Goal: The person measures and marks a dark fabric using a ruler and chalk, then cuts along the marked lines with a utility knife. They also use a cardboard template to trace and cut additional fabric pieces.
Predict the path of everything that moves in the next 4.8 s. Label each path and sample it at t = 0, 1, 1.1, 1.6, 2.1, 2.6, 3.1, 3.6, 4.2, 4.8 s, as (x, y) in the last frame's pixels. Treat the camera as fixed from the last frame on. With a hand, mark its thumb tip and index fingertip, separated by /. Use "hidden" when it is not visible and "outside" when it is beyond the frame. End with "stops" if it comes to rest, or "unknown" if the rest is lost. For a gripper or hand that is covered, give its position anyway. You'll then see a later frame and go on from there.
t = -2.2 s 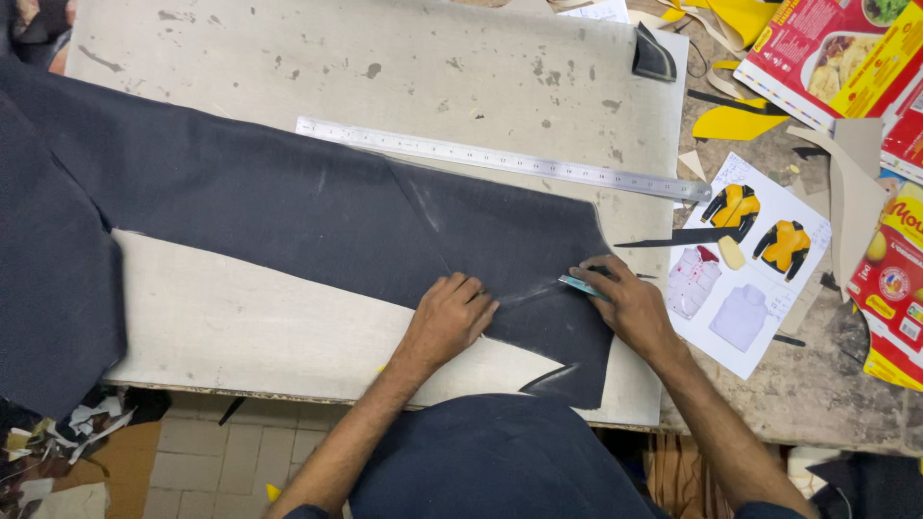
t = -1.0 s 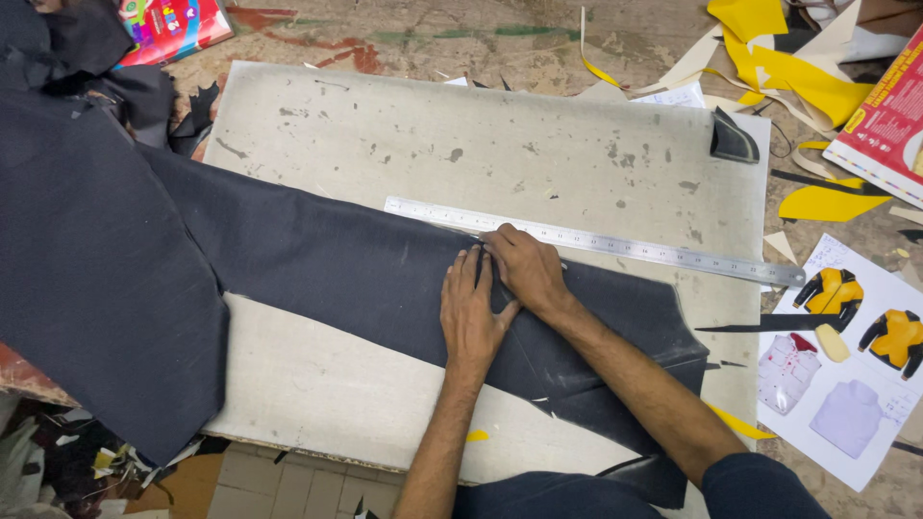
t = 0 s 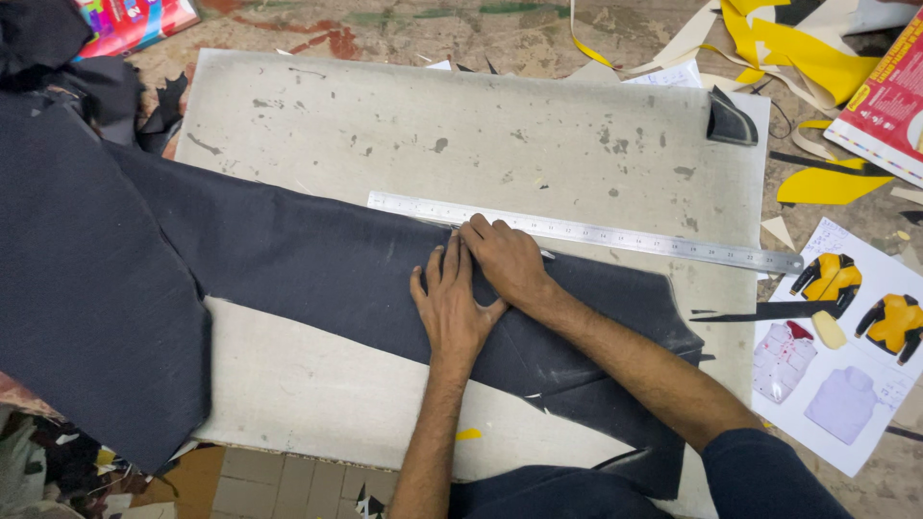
teal utility knife: (544, 254) hidden hidden (717, 338) (850, 338) outside outside outside (902, 516) (906, 511)
pale yellow chalk: (828, 329) (828, 329) (828, 329) (828, 329) (828, 329) (828, 329) (828, 329) (828, 329) (828, 329) (833, 351)
dark fabric panel marked B: hidden hidden hidden (590, 330) (678, 314) outside outside outside (643, 414) (659, 427)
left hand: (512, 301)/(464, 246) (520, 308)/(465, 252) (522, 308)/(467, 251) (493, 282)/(472, 256) (469, 289)/(479, 255) (473, 298)/(485, 263) (716, 426)/(742, 408) outside (639, 419)/(629, 379) (660, 374)/(646, 338)
right hand: (477, 247)/(471, 230) (675, 303)/(652, 273) (714, 308)/(692, 281) (670, 345)/(707, 333) (796, 324)/(818, 297) outside outside outside (850, 487)/(857, 477) (874, 394)/(911, 375)

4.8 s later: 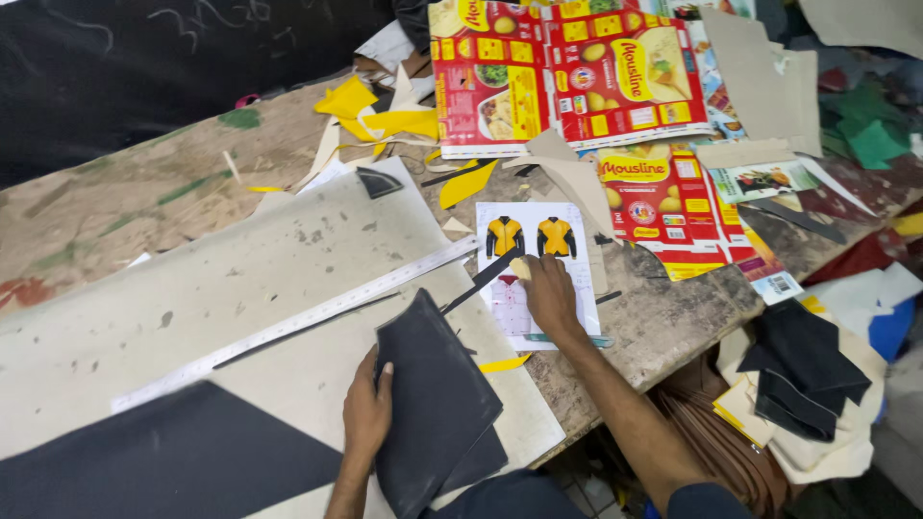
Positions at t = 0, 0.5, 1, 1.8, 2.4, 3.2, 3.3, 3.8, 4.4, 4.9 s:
pale yellow chalk: (521, 268) (502, 370) (417, 379) (418, 373) (417, 372) (466, 388) (523, 313) (557, 291) stops
dark fabric panel marked B: (433, 401) (430, 390) (407, 388) (405, 396) (405, 398) (419, 392) (421, 391) (489, 375) (763, 445) (800, 405)
left hand: (387, 363)/(372, 345) (391, 344)/(373, 327) (388, 350)/(369, 347) (388, 353)/(373, 348) (388, 353)/(374, 348) (396, 350)/(379, 345) (395, 351)/(375, 348) (489, 394)/(491, 380) (753, 458)/(748, 435) (713, 471)/(704, 416)
right hand: (521, 281)/(527, 257) (497, 377)/(499, 365) (405, 391)/(402, 370) (406, 389)/(403, 371) (406, 389)/(404, 369) (466, 396)/(458, 375) (519, 326)/(518, 309) (552, 405)/(558, 334) (807, 451)/(802, 428) (810, 421)/(861, 394)

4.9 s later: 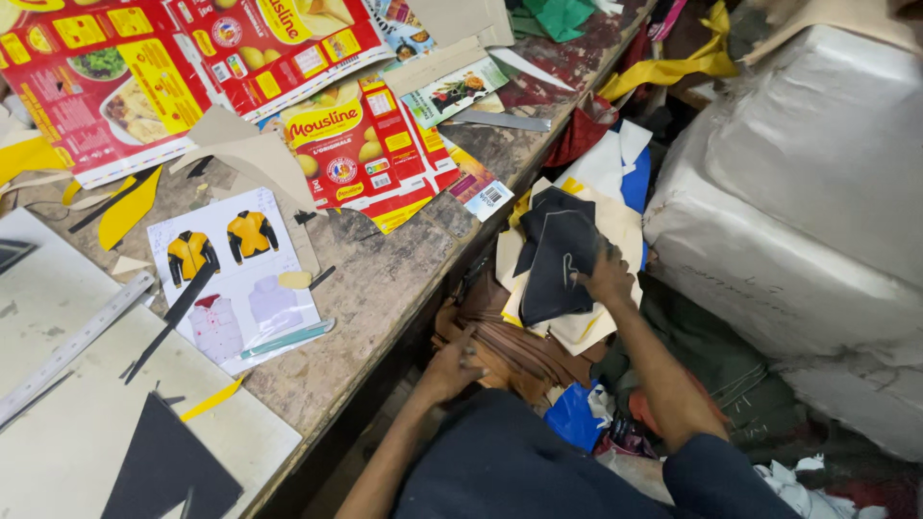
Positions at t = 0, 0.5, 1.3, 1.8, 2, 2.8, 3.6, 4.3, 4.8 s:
dark fabric panel marked B: (560, 268) (552, 251) hidden hidden hidden hidden hidden (558, 235) (558, 235)
steel ruler: (58, 360) (58, 360) (58, 360) (58, 360) (58, 360) (58, 360) (58, 360) (16, 440) (47, 383)
left hand: (483, 373)/(469, 325) (336, 474)/(323, 454) outside outside outside outside outside outside (19, 392)/outside
right hand: (571, 278)/(599, 237) (505, 285)/(510, 253) outside outside outside outside outside (200, 400)/(190, 342) (349, 92)/(354, 82)

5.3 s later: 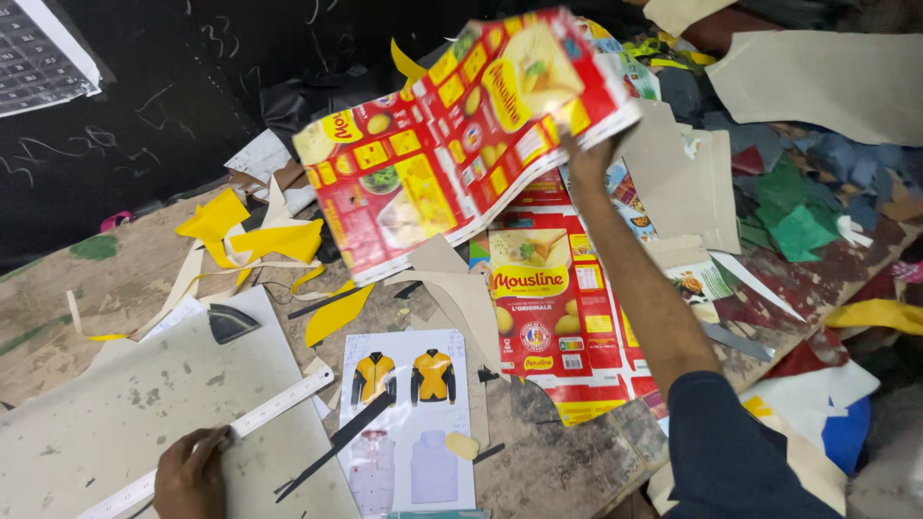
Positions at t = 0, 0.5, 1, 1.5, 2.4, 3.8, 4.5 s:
red Mousline cardboard template with curved cutout: (555, 303) (555, 303) (554, 251) (369, 228) (29, 442) outside outside
large red Mousline cardboard sheet: (461, 141) (757, 66) (733, 146) (733, 146) hidden hidden hidden
left hand: (220, 448)/(220, 432) (345, 340)/(339, 327) (590, 496)/(590, 451) (377, 433)/(333, 382) outside outside outside
right hand: (561, 129)/(584, 106) (669, 160)/(665, 149) (645, 332)/(644, 333) (402, 393)/(383, 359) (224, 304)/(272, 276) outside outside

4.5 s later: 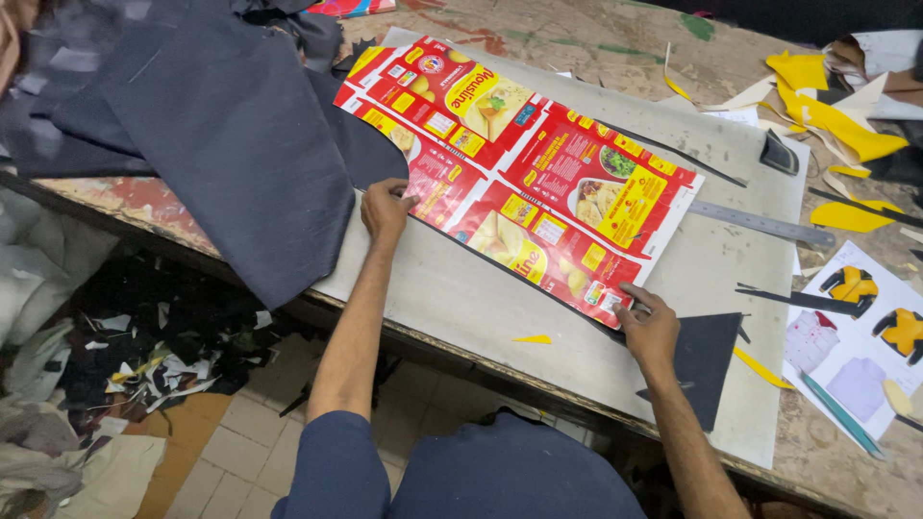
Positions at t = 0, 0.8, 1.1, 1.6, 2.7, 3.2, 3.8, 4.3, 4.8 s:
pale yellow chalk: (897, 396) (897, 396) (897, 396) (897, 396) (897, 396) (897, 396) (897, 396) (917, 416) (860, 381)
red Mousline cardboard template with curved cutout: (516, 180) (515, 177) (508, 180) (512, 171) (513, 180) (503, 179) (499, 181) (486, 188) (514, 184)
left hand: (417, 199)/(406, 185) (413, 199)/(403, 185) (411, 204)/(422, 176) (507, 241)/(469, 184) (491, 267)/(489, 240) (482, 266)/(491, 254) (471, 269)/(474, 256) (481, 280)/(485, 263) (482, 265)/(483, 246)
right hand: (617, 307)/(626, 285) (617, 310)/(627, 288) (618, 305)/(626, 286) (620, 288)/(632, 265) (628, 309)/(639, 289) (632, 318)/(656, 294) (605, 326)/(617, 290) outside (866, 393)/(887, 391)

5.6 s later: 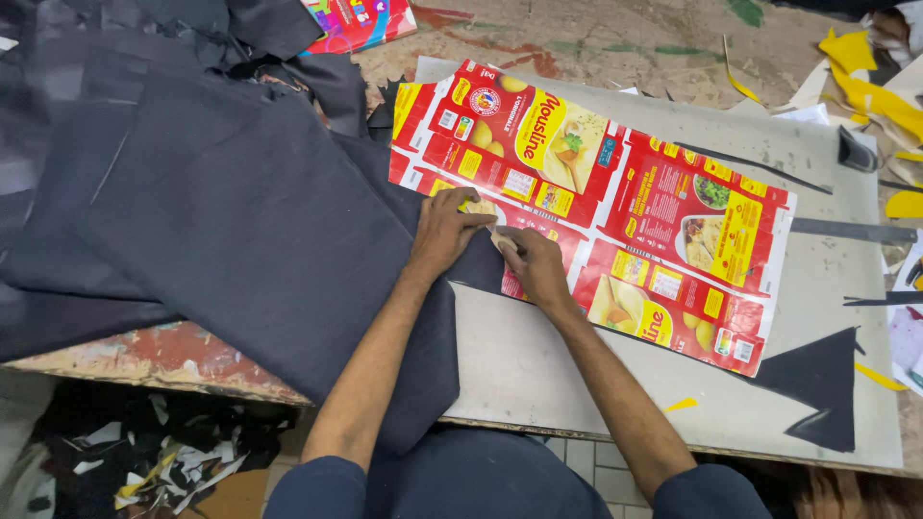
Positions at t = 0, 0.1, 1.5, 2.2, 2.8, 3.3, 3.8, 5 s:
pale yellow chalk: (503, 239) (503, 235) (673, 327) (782, 339) stops
red Mousline cardboard template with curved cutout: (591, 219) (580, 211) (575, 203) (615, 207) (630, 203) (637, 202) (637, 202) (590, 187)
left hand: (484, 227)/(494, 217) (483, 226)/(492, 216) (518, 251)/(521, 212) (595, 283)/(527, 225) (603, 280)/(532, 219) (606, 279)/(525, 224) (606, 273)/(516, 227) (556, 268)/(531, 233)
right hand: (501, 245)/(503, 228) (498, 240)/(500, 225) (687, 338)/(691, 324) (683, 291)/(724, 248) (628, 210)/(664, 159) (539, 197)/(541, 147) (504, 206)/(492, 164) (613, 327)/(641, 286)

